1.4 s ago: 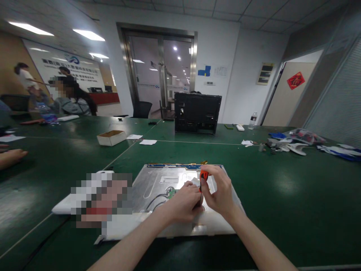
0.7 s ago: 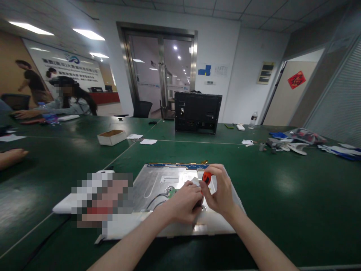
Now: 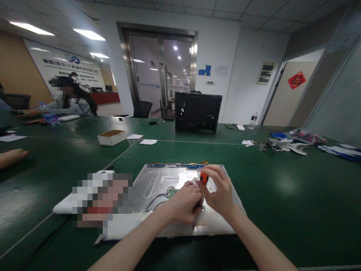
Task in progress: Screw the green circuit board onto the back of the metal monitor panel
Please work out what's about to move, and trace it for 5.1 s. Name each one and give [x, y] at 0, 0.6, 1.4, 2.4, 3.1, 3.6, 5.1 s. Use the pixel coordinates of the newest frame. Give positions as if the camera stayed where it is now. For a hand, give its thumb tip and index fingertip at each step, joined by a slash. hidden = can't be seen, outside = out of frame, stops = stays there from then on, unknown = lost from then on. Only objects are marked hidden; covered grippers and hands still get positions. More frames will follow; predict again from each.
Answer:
orange-handled screwdriver: [204, 180] [207, 180] [206, 177] [206, 179] [204, 178] [203, 177] [211, 175]
right hand: [200, 181]/[200, 173] [204, 182]/[204, 172] [204, 181]/[201, 171] [201, 180]/[204, 171] [201, 181]/[201, 170] [203, 180]/[200, 169] [209, 177]/[210, 167]

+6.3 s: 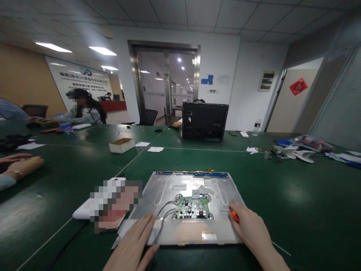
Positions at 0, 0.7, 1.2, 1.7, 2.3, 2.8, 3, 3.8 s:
orange-handled screwdriver: [236, 217] [255, 220] [268, 202] [282, 200] [285, 182] [275, 186] [273, 187] [293, 199]
metal monitor panel with green circuit board: [190, 205] [204, 209] [243, 208] [259, 204] [272, 198] [280, 196] [281, 195] [283, 192]
left hand: [153, 248]/[156, 218] [172, 258]/[177, 223] outside/[225, 223] [266, 262]/[242, 219] [285, 248]/[257, 212] [300, 242]/[269, 207] [300, 240]/[271, 206] [302, 231]/[274, 202]
right hand: [234, 215]/[227, 206] [251, 216]/[248, 214] [256, 197]/[262, 203] [274, 196]/[271, 196] [277, 180]/[281, 186] [268, 186]/[269, 190] [269, 187]/[268, 189] [286, 199]/[285, 201]

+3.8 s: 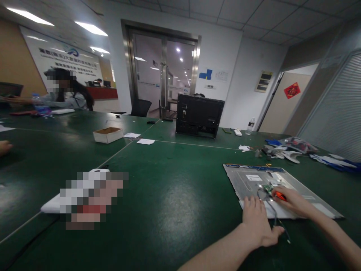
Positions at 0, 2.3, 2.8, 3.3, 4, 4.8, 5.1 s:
orange-handled screwdriver: [280, 196] [238, 214] [206, 236] outside [243, 252] [203, 208] [211, 200]
metal monitor panel with green circuit board: [273, 190] [273, 202] [217, 217] [205, 219] [188, 215] [183, 215] [181, 214]
right hand: [274, 197]/[272, 199] [234, 210]/[236, 213] [153, 264]/[152, 247] [166, 270]/[160, 244] [234, 244]/[229, 229] [207, 212]/[199, 207] [214, 202]/[207, 200]

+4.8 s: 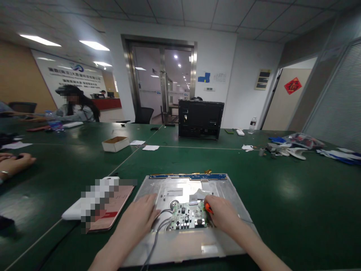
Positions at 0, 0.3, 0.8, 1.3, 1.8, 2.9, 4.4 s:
orange-handled screwdriver: [209, 209] [216, 200] [218, 190] [207, 189] [181, 189] [212, 168] [208, 178]
metal monitor panel with green circuit board: [189, 215] [186, 214] [186, 207] stops
left hand: [156, 209]/[157, 198] [161, 204]/[166, 198] [164, 203]/[171, 204] [165, 200]/[168, 204] [171, 192]/[175, 194] [176, 189]/[180, 190] [182, 203]/[183, 203]
right hand: [212, 212]/[205, 207] [218, 202]/[212, 201] [217, 192]/[216, 193] [208, 191]/[205, 193] [178, 196]/[180, 193] [208, 155]/[202, 159] [211, 163]/[204, 173]

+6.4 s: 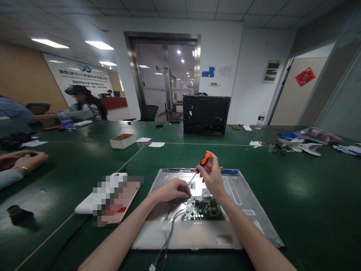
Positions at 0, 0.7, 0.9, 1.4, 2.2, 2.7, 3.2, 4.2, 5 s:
orange-handled screwdriver: [202, 163] [195, 169] [194, 169] [187, 169] [190, 172] stops
right hand: [197, 166]/[204, 154] [192, 175]/[194, 157] [191, 176]/[193, 157] [186, 175]/[184, 161] [190, 178]/[188, 161] stops

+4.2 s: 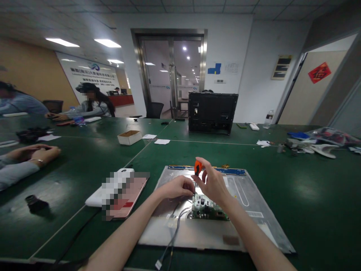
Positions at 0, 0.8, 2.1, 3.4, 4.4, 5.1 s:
right hand: [195, 176]/[195, 159] [197, 176]/[197, 159] [197, 177]/[195, 158] [184, 168]/[196, 166] [190, 172]/[195, 168] [191, 171]/[198, 168]

